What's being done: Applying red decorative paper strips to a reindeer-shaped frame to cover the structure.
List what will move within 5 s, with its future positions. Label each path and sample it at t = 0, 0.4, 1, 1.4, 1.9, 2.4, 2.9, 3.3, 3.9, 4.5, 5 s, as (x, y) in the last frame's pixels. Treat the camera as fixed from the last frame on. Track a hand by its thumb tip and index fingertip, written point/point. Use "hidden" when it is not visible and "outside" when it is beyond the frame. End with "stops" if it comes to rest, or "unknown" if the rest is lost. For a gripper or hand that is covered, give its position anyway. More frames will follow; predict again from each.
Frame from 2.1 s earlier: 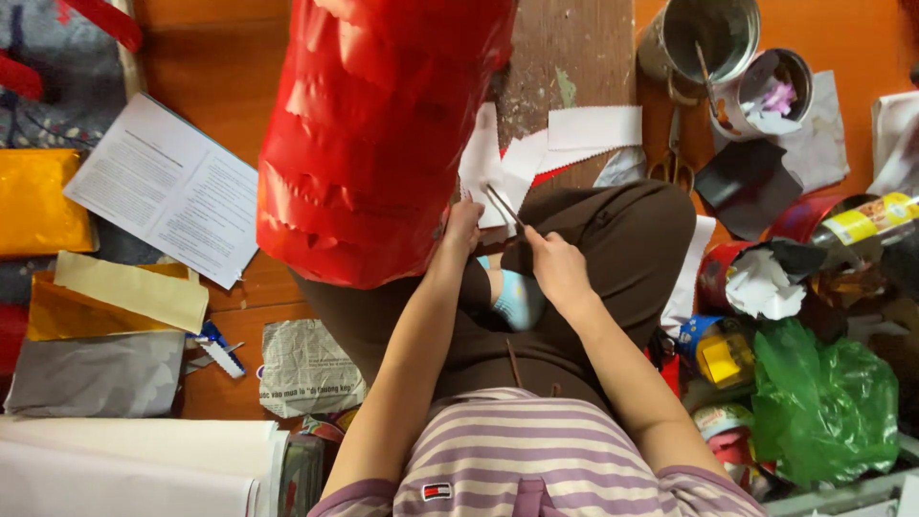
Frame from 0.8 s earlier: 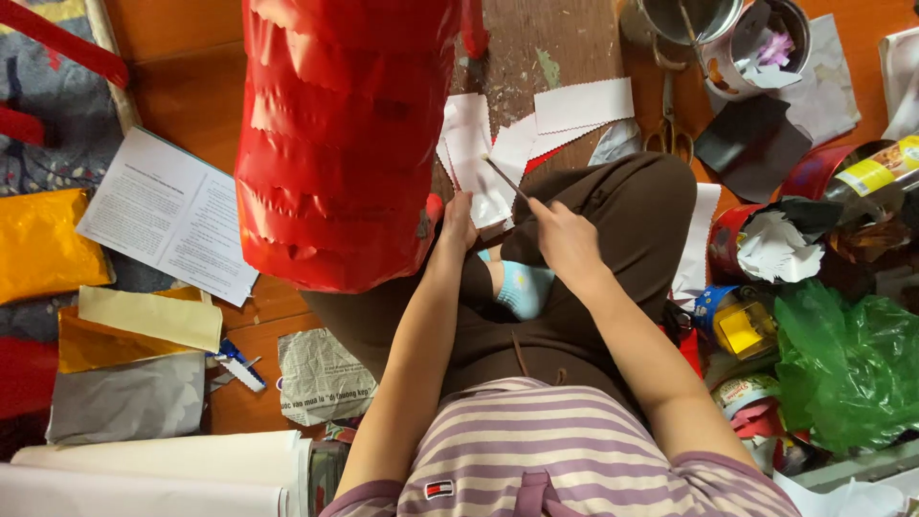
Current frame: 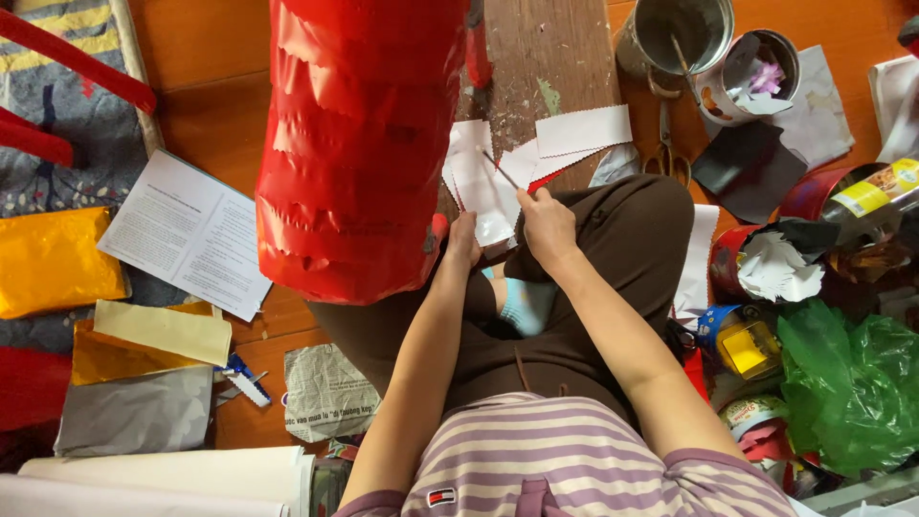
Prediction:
thin glue brush: (504, 174) (535, 242) (683, 51) (682, 64) stops
red paper strip with white back: (478, 195) (478, 195) (480, 189) (482, 186) (484, 194) (501, 195) (570, 90) (499, 190) (491, 244) (498, 244) (489, 249)
left hand: (477, 210)/(476, 211) (471, 206)/(473, 207) (478, 201)/(482, 199) (483, 201)/(484, 204) (488, 198)/(484, 199) (487, 185)/(494, 191) (488, 206)/(493, 213) (492, 233)/(453, 194) (465, 257)/(469, 243) (451, 281)/(450, 272) (453, 283)/(455, 270)
right hand: (534, 213)/(520, 199) (569, 267)/(551, 254) (699, 101)/(694, 91) (521, 189)/(517, 186) (526, 198)/(503, 185) (521, 198)/(502, 190) (569, 124)/(594, 111) (546, 153)/(541, 159) (503, 226)/(488, 205) (535, 210)/(506, 194) (520, 237)/(501, 213)

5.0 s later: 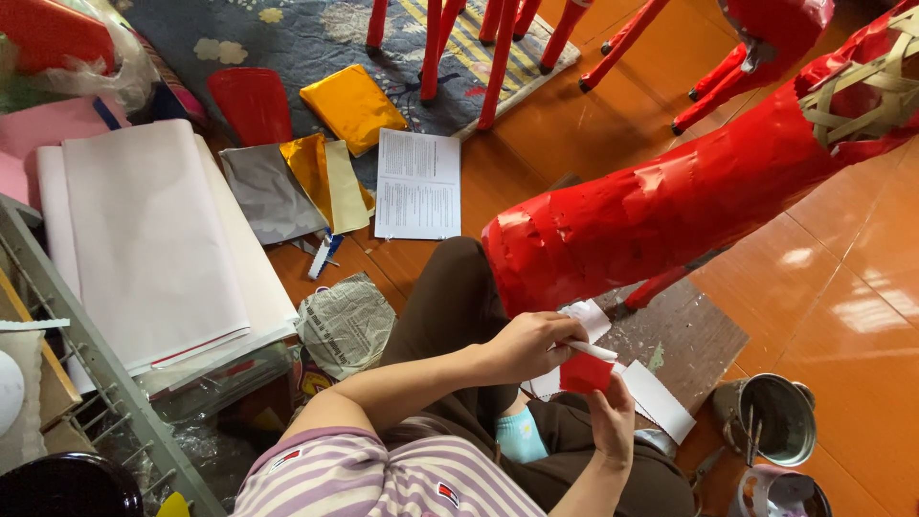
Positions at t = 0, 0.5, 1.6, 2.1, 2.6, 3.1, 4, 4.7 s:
red paper strip with white back: (587, 366) (591, 364) (601, 369) stops
left hand: (571, 348)/(584, 343) (568, 353)/(584, 348) (573, 361)/(580, 356) (573, 364)/(578, 358) (569, 360)/(574, 357) (565, 360)/(570, 356) (564, 363)/(571, 360) (570, 368)/(576, 364)
right hand: (596, 390)/(598, 368) (589, 385)/(593, 368) (613, 379)/(616, 368) (622, 381)/(622, 376) (625, 381)/(626, 377) stops

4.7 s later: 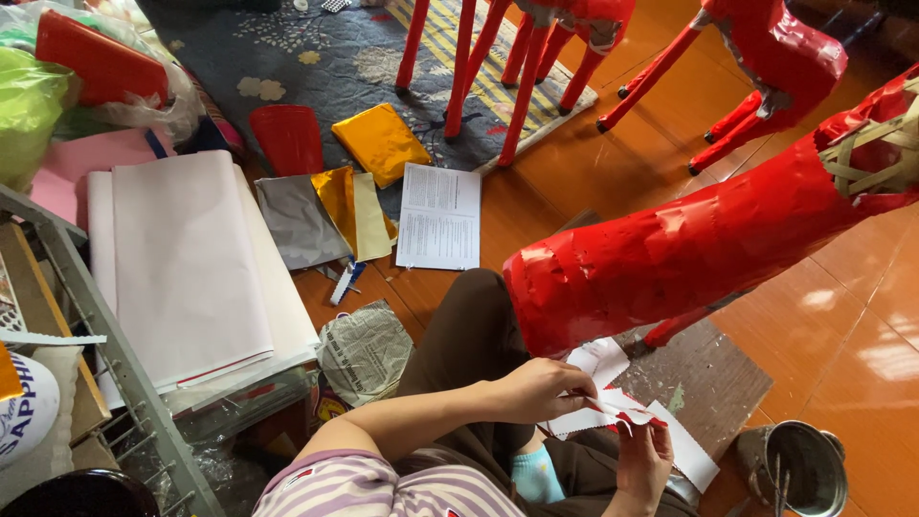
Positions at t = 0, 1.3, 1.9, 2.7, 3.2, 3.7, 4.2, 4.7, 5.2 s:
red paper strip with white back: (620, 411) (616, 408) (616, 409) (616, 409) (616, 408) (615, 409) (615, 409) (617, 409) (667, 341)
left hand: (588, 404)/(593, 401) (586, 403)/(590, 401) (584, 405)/(588, 402) (581, 409)/(588, 406) (580, 409)/(586, 407) (580, 410)/(586, 407) (579, 410)/(585, 407) (576, 396)/(587, 393) (613, 305)/(626, 298)
right hand: (642, 421)/(645, 423) (640, 420)/(643, 423) (639, 420)/(642, 422) (637, 418)/(639, 420) (634, 418)/(635, 418) (635, 418)/(636, 416) (634, 417)/(635, 416) (638, 413)/(639, 407) (720, 360)/(726, 352)

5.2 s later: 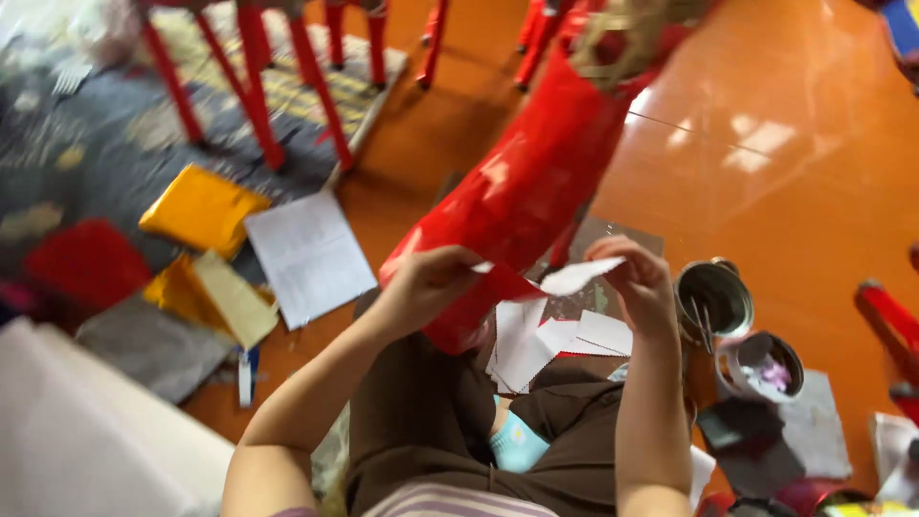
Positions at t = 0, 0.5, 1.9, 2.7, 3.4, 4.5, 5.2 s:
red paper strip with white back: (543, 283) (592, 103) (602, 76) (611, 67) (610, 69) hidden hidden
left hand: (479, 280)/(487, 266) (523, 54)/(534, 62) outside/(581, 12) (560, 4)/outside (581, 18)/outside (524, 21)/outside (264, 233)/(273, 241)
right hand: (595, 271)/(596, 262) (695, 91)/(679, 98) (687, 58)/(676, 37) (679, 49)/(678, 53) (676, 37)/(664, 54) (677, 122)/(661, 130) (598, 350)/(598, 336)

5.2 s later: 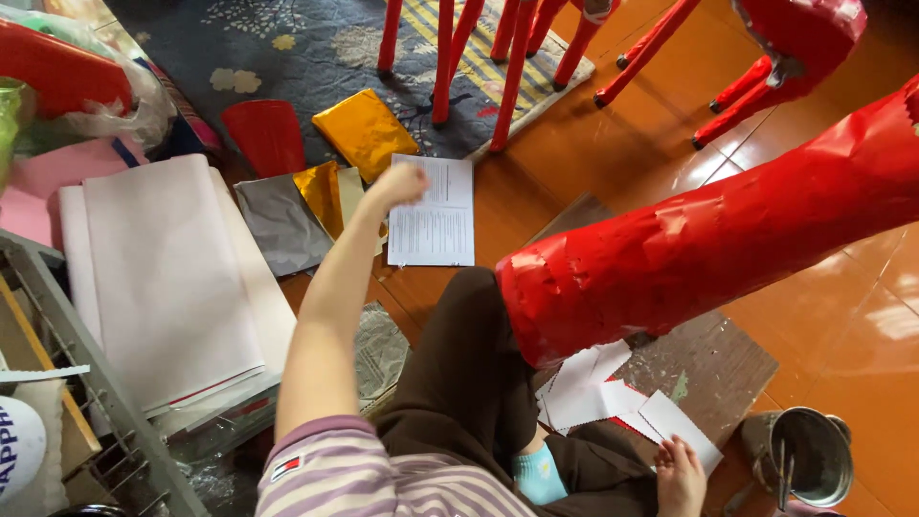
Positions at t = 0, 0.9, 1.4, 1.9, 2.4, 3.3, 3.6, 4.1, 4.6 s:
red paper strip with white back: hidden (573, 383) (577, 374) (579, 375) (582, 385) (580, 389) (577, 391) (581, 399) (593, 416)
left hand: (423, 184)/(426, 193) (562, 422)/(559, 434) (568, 416)/(561, 412) (567, 414)/(564, 413) (568, 416)/(565, 416) (575, 381)/(577, 390) (579, 395)/(584, 399) (570, 402)/(580, 387) (567, 409)/(583, 400)
right hand: (662, 446)/(669, 433) (578, 401)/(590, 390) (561, 403)/(576, 388) (567, 397)/(584, 389) (588, 393)/(593, 390) (597, 405)/(597, 399) (577, 415)/(573, 397) (597, 405)/(601, 443) (618, 408)/(608, 406)

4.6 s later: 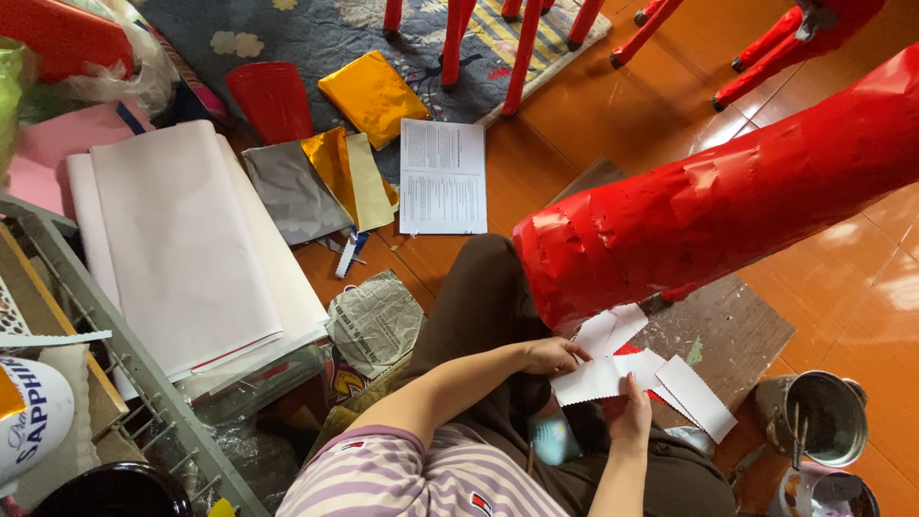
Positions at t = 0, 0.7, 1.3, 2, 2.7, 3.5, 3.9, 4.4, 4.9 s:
thin glue brush: (803, 441) (803, 441) (803, 441) hidden hidden hidden hidden hidden (785, 427)
red paper strip with white back: (603, 378) (610, 378) (616, 371) (612, 372) (609, 381) (588, 366) (585, 367) (582, 364) (588, 360)
left hand: (578, 372)/(593, 363) (598, 357)/(594, 363) (424, 193)/(419, 219) (497, 337)/(519, 342) (588, 382)/(593, 377) (570, 376)/(590, 349) (560, 371)/(585, 347) (558, 366)/(584, 338) (567, 369)/(592, 343)
right hand: (629, 369)/(619, 367) (638, 367)/(630, 358) (643, 368)/(632, 361) (626, 365)/(625, 365) (637, 366)/(642, 366) unknown

